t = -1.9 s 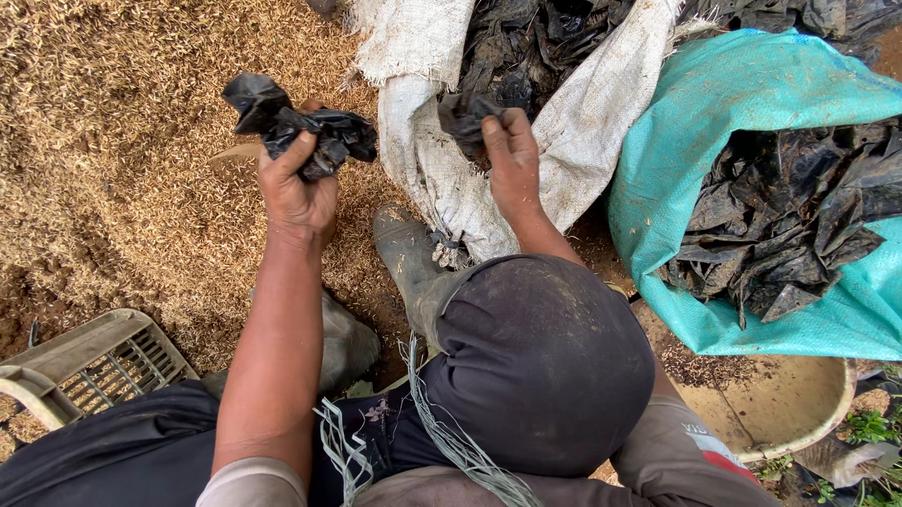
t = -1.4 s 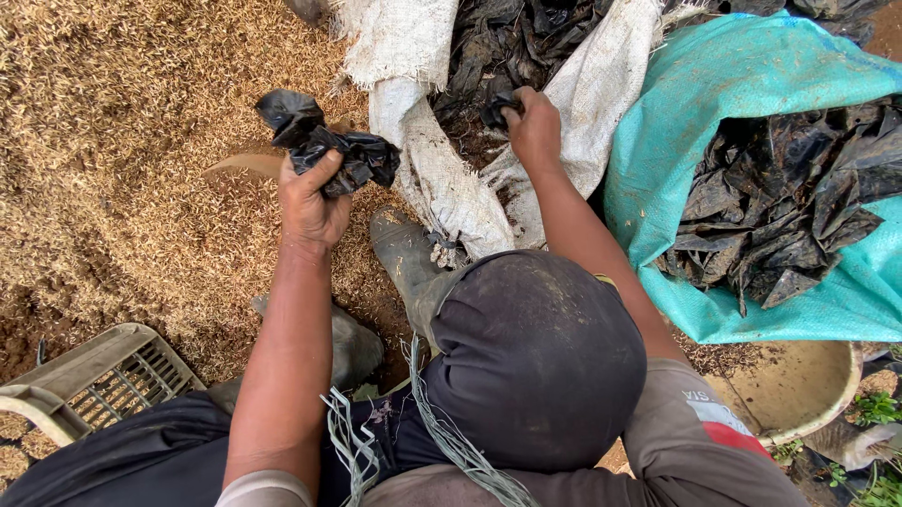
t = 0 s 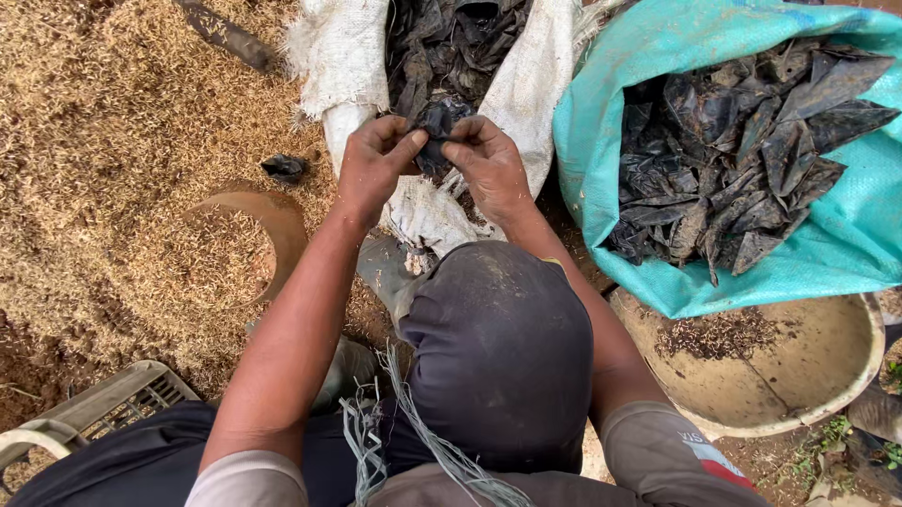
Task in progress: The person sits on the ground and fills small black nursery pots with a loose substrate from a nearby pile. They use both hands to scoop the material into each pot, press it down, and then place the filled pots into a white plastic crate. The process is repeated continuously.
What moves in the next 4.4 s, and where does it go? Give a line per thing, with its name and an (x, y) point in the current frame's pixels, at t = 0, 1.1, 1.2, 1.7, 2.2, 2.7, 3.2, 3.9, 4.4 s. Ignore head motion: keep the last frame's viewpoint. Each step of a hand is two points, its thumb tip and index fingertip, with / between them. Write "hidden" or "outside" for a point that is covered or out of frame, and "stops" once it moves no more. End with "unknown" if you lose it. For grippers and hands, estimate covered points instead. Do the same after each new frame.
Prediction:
crumpled bunch of black plastic nursery bags: (438, 130) (689, 102) (834, 130) hidden hidden hidden hidden hidden hidden
black plastic nursery bag: hidden hidden hidden hidden (460, 93) (382, 143) (390, 157) (404, 159) (357, 161)
left hand: (423, 134)/(422, 138) (373, 141)/(379, 149) (367, 149)/(371, 153) (389, 155)/(401, 150) (404, 154)/(407, 151) (361, 151)/(369, 156) (366, 163)/(366, 172) (378, 162)/(370, 170) (343, 173)/(324, 161)
right hand: (455, 142)/(460, 126) (674, 153)/(714, 144) (816, 181)/(858, 180) (474, 122)/(478, 96) (470, 104)/(464, 96) (457, 101)/(466, 107) (484, 92)/(494, 69) (431, 130)/(428, 122) (478, 122)/(483, 129)

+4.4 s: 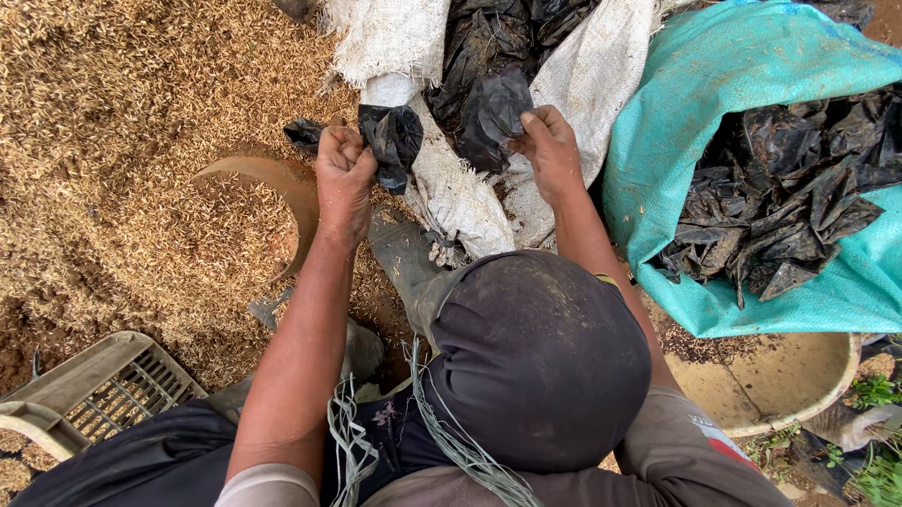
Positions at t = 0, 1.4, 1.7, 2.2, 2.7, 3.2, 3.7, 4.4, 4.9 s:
black plastic nursery bag: (499, 108) (485, 119) (487, 113) (453, 142) (411, 124) (453, 186) (421, 179) (415, 182) (516, 172)
left hand: (374, 153)/(355, 138) (417, 159)/(424, 151) (429, 149)/(435, 140) (436, 128)/(433, 121) (373, 119)/(371, 128) (420, 155)/(418, 156) (403, 155)/(392, 155) (399, 159)/(388, 137) (502, 149)/(501, 126)
right hand: (520, 112)/(522, 119) (487, 118)/(510, 102) (504, 106)/(514, 105) (483, 144)/(483, 132) (477, 156)/(497, 123) (481, 151)/(467, 158) (505, 108)/(532, 74) (551, 73)/(541, 65) (507, 185)/(542, 148)

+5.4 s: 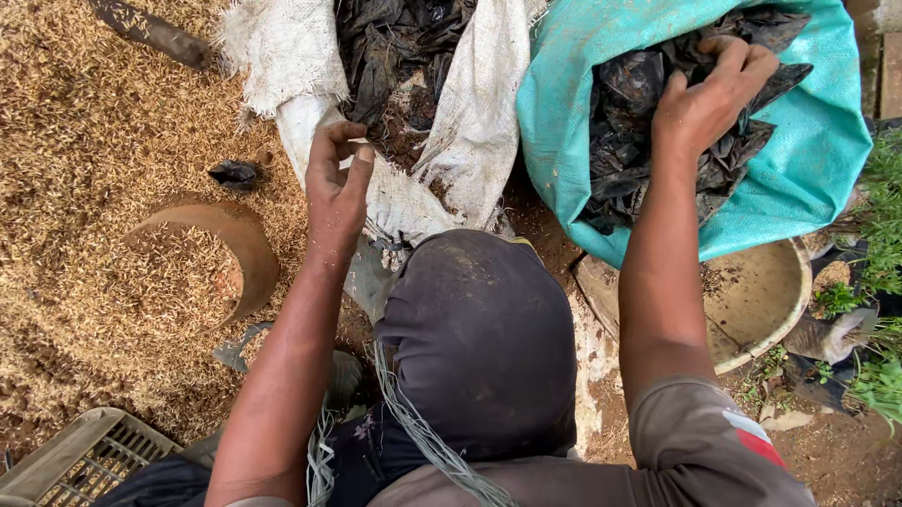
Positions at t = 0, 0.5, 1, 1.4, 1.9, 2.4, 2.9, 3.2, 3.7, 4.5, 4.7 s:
soil-caked black nursery bag: hidden hidden (427, 107) (384, 148) (382, 146) (393, 124) (384, 128) (589, 81) hidden hidden hidden
crumpled black nursery bags: hidden hidden hidden hidden hidden hidden hidden hidden hidden (384, 121) (374, 142)
left hand: (369, 151)/(360, 131) (348, 160)/(351, 151) (364, 170)/(367, 164) (370, 143)/(373, 142) (343, 133)/(358, 125) (372, 140)/(367, 130) (350, 146)/(355, 137) (343, 149)/(354, 138) (348, 153)/(362, 148) (369, 161)/(348, 144) (358, 146)/(338, 129)
right hand: (680, 78)/(710, 52) (532, 79)/(536, 72) (417, 110)/(427, 98) (403, 151)/(397, 120) (678, 75)/(689, 60) (417, 128)/(411, 115) (415, 135)/(396, 108) (586, 103)/(611, 93) (452, 105)/(446, 84) (397, 143)/(401, 117) (394, 163)/(381, 126)

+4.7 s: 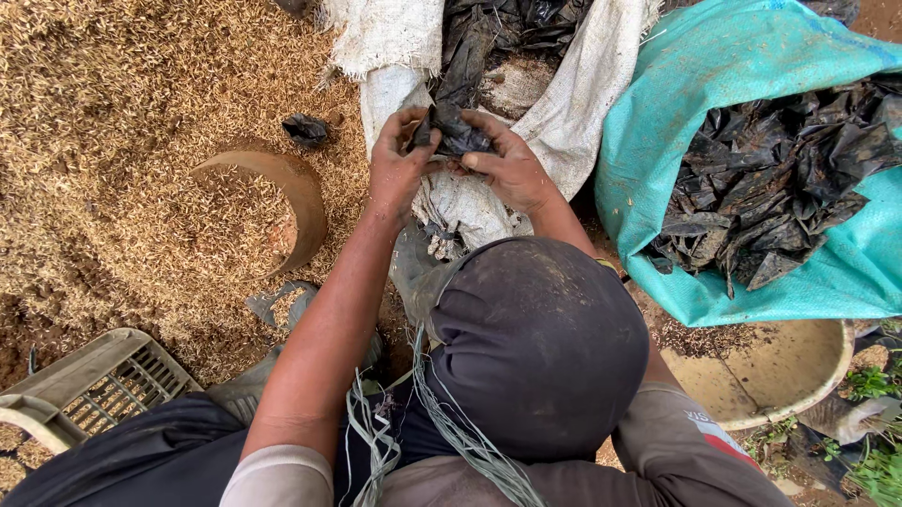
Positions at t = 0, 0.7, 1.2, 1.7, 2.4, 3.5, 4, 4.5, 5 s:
crumpled black nursery bags: (451, 131) (399, 133) (397, 124) (422, 108) (456, 112) (432, 143) (403, 152) (410, 154) (482, 126)
black plastic nursery bag: hidden (503, 121) (522, 124) hidden hidden hidden hidden hidden hidden
left hand: (435, 132)/(416, 110) (395, 140)/(409, 125) (415, 131)/(401, 117) (435, 134)/(416, 110) (451, 131)/(442, 137) (406, 129)/(408, 132) (377, 127)/(373, 127) (384, 126)/(380, 126) (468, 123)/(458, 116)
right hand: (468, 157)/(462, 117) (518, 119)/(503, 107) (546, 111)/(529, 110) (476, 92)/(488, 85) (472, 129)/(479, 106) (458, 146)/(453, 141) (453, 115)/(472, 94) (516, 83)/(515, 79) (474, 163)/(495, 116)

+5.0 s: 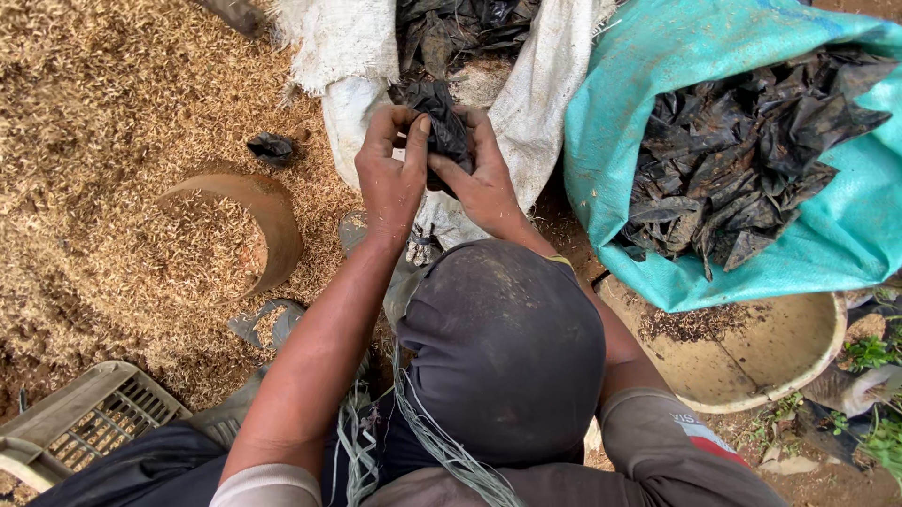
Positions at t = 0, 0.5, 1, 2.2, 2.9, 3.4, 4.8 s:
crumpled black nursery bags: (440, 124) (823, 85) hidden hidden hidden hidden hidden
flattened black nursery bag: hidden hidden hidden (449, 133) (685, 106) hidden hidden
flat black nursery bags: (427, 111) (427, 111) (427, 111) (427, 111) (427, 111) (427, 111) (405, 122)
left hand: (425, 122)/(416, 117) (388, 131)/(384, 107) (371, 144)/(373, 126) (427, 133)/(439, 152) (380, 128)/(412, 168) (372, 128)/(393, 144) (414, 118)/(410, 106)
right hand: (435, 161)/(452, 113) (787, 108)/(851, 81) (750, 128)/(764, 98) (504, 119)/(494, 128) (721, 148)/(745, 136) (601, 129)/(603, 118) (448, 107)/(440, 83)

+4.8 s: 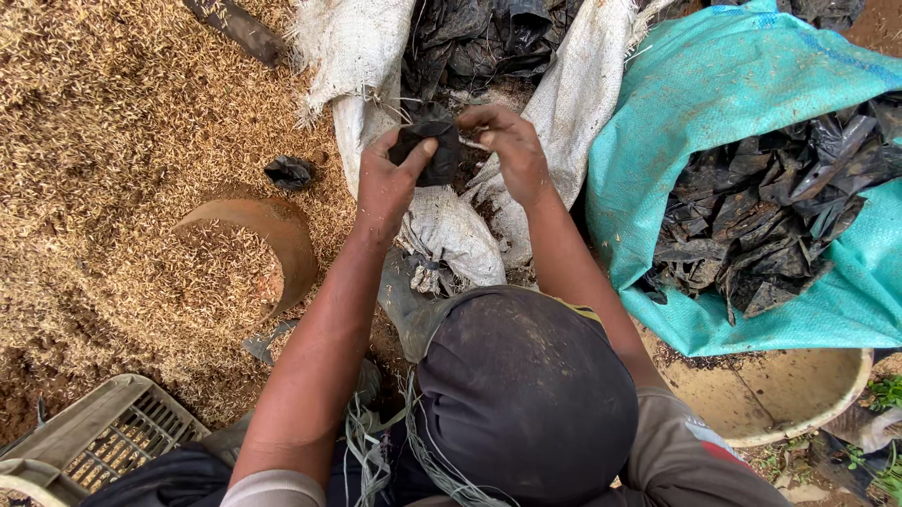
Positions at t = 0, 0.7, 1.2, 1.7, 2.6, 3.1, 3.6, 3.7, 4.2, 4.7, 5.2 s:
flat black nursery bags: (427, 149) (446, 185) (401, 180) (385, 188) (199, 185) (720, 202) (860, 145) hidden hidden hidden hidden
small black nursery bag: hidden hidden (525, 63) (515, 117) (262, 143) (262, 143) (303, 142) (299, 134) (146, 193) outside outside
left hand: (436, 146)/(432, 132) (448, 187)/(445, 174) (401, 174)/(396, 167) (380, 180)/(370, 171) (183, 186)/(148, 174) (424, 164)/(427, 141) (307, 147)/(303, 135) (297, 127)/(300, 104) (209, 112)/(243, 116) (60, 204)/(115, 224) (77, 211)/(127, 222)
right hand: (472, 135)/(464, 111) (457, 162)/(452, 151) (514, 53)/(519, 32) (535, 122)/(520, 111) (381, 192)/(386, 102) (699, 207)/(733, 192) (831, 200)/(835, 167) (825, 183)/(836, 156) (325, 233)/(322, 126) (146, 162)/(176, 149) (95, 222)/(102, 180)

